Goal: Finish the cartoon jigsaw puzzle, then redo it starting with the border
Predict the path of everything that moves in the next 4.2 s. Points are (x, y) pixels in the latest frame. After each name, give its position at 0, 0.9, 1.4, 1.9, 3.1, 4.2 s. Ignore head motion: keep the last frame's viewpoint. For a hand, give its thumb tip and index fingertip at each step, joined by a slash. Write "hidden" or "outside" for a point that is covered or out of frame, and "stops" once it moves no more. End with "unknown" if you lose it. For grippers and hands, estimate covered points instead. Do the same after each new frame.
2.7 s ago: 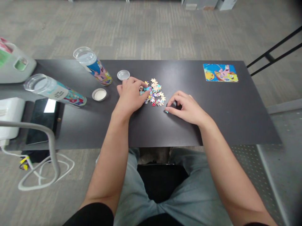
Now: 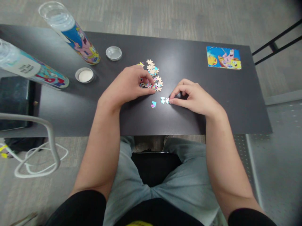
light blue puzzle piece: (168, 100) (163, 112) stops
red and white puzzle piece: hidden (160, 85) (169, 93) (160, 100) (160, 108) (160, 108)
red patterned puzzle piece: hidden hidden hidden hidden (157, 91) (159, 97)
left hand: (154, 92)/(153, 87) (166, 87)/(159, 84) (156, 89)/(154, 85) (155, 91)/(154, 87) (160, 87)/(157, 86) (158, 99)/(153, 96)
right hand: (169, 102)/(171, 102) (159, 90)/(162, 91) (176, 91)/(179, 93) (159, 101)/(165, 98) (158, 101)/(164, 97) (163, 98)/(166, 96)

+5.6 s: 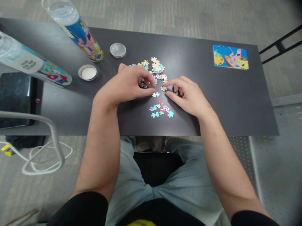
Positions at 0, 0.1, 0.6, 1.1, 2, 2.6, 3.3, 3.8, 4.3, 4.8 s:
pale lilac puzzle piece: (156, 95) (156, 95) (159, 93) (160, 91) (169, 93) (180, 85) hidden hidden hidden hidden
pink and purple puzzle piece: (164, 89) (164, 89) (166, 91) (169, 95) (174, 95) hidden hidden hidden hidden hidden
lavender puzzle piece: hidden hidden hidden hidden (167, 83) (167, 83) (167, 86) (174, 84) hidden hidden
pink puzzle piece: hidden hidden hidden hidden hidden hidden (163, 78) (163, 78) (167, 86) (183, 81)
left hand: (154, 91)/(151, 91) (154, 88)/(151, 88) (157, 94)/(153, 88) (157, 93)/(153, 86) (163, 94)/(160, 87) (159, 85)/(156, 82) (155, 80)/(154, 79) (161, 81)/(163, 77) (159, 88)/(164, 84) (148, 77)/(147, 75)
right hand: (165, 94)/(163, 89) (165, 94)/(162, 90) (167, 93)/(164, 90) (169, 99)/(171, 95) (175, 99)/(176, 96) (179, 84)/(187, 78) (167, 89)/(167, 86) (180, 88)/(178, 87) (173, 85)/(170, 80) (184, 93)/(177, 85)

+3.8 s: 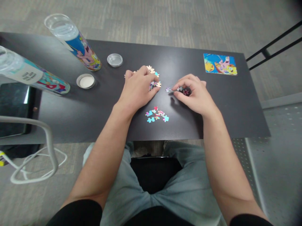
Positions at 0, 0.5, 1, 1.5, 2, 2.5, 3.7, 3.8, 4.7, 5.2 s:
pink puzzle piece: (159, 84) (163, 92) (177, 87) (179, 87) (179, 87) hidden hidden hidden hidden hidden
yellow patterned puzzle piece: hidden hidden hidden hidden (153, 88) (157, 96) hidden hidden hidden hidden
pale pink puzzle piece: hidden hidden hidden hidden hidden hidden (155, 94) (155, 93) (164, 91) hidden
left hand: (156, 87)/(158, 83) (154, 94)/(159, 90) (143, 84)/(143, 82) (146, 87)/(145, 86) (153, 86)/(151, 83) (146, 82)/(146, 80) (156, 98)/(155, 93) (156, 96)/(156, 91) (151, 87)/(152, 86) (152, 87)/(154, 84)
right hand: (175, 94)/(172, 92) (168, 91)/(165, 86) (178, 98)/(172, 91) (179, 97)/(174, 83) (190, 90)/(185, 83) (164, 100)/(156, 96) (169, 98)/(163, 92) (166, 99)/(159, 96) (168, 100)/(161, 97) (159, 98)/(156, 86)

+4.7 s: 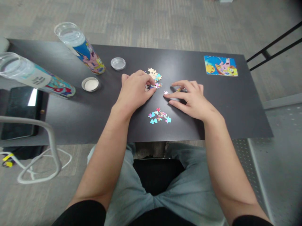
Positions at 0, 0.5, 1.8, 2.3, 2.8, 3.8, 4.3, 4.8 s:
dark blue and white puzzle piece: hidden hidden (152, 89) (156, 97) (152, 109) stops
white and pink puzzle piece: hidden hidden hidden hidden hidden (167, 99) (163, 103) (157, 109)
left hand: (153, 89)/(154, 88) (154, 89)/(156, 86) (151, 92)/(151, 89) (144, 85)/(144, 82) (143, 92)/(142, 87) (147, 88)/(149, 85) (144, 88)/(141, 84) (146, 95)/(145, 91)
right hand: (170, 101)/(163, 99) (161, 99)/(158, 87) (173, 98)/(170, 88) (161, 105)/(156, 100) (178, 95)/(181, 74) (169, 100)/(167, 87) (163, 102)/(163, 92) (161, 104)/(160, 91)

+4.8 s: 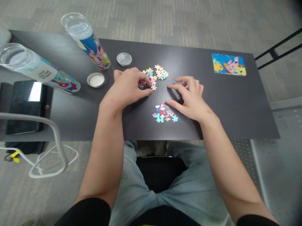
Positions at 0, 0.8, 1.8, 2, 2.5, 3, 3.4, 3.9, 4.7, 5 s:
cream and pink puzzle piece: hidden hidden hidden hidden hidden hidden hidden (165, 94) (166, 105) (166, 105)
left hand: (152, 92)/(150, 88) (152, 94)/(155, 91) (154, 92)/(150, 84) (145, 83)/(142, 76) (149, 86)/(148, 82) (152, 84)/(148, 84) (151, 83)/(148, 84) (161, 91)/(163, 92) (151, 83)/(147, 81) (151, 87)/(149, 85)
right hand: (167, 102)/(166, 89) (166, 101)/(163, 91) (172, 99)/(169, 89) (170, 100)/(168, 90) (171, 99)/(171, 87) (171, 100)/(170, 87) (170, 100)/(170, 87) (170, 99)/(169, 87) (172, 98)/(166, 94) (174, 96)/(168, 90)

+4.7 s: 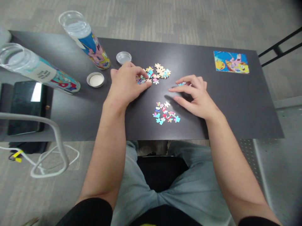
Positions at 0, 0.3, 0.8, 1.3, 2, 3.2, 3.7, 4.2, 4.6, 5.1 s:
pastel patterned puzzle piece: hidden hidden hidden hidden hidden (159, 91) (180, 83) hidden hidden hidden
turquoise puzzle piece: hidden hidden hidden hidden hidden hidden hidden hidden (157, 82) (162, 88)
left hand: (151, 82)/(147, 80) (151, 87)/(149, 84) (150, 87)/(147, 83) (153, 91)/(151, 87) (142, 78)/(137, 75) (156, 87)/(155, 86) (151, 83)/(152, 78) (155, 84)/(156, 80) (151, 80)/(154, 82) (153, 82)/(154, 82)
right hand: (173, 98)/(166, 93) (174, 95)/(169, 90) (174, 96)/(169, 89) (173, 96)/(169, 89) (162, 101)/(158, 94) (171, 96)/(167, 89) (181, 89)/(179, 85) (173, 93)/(171, 84) (171, 94)/(171, 84) (169, 96)/(167, 86)

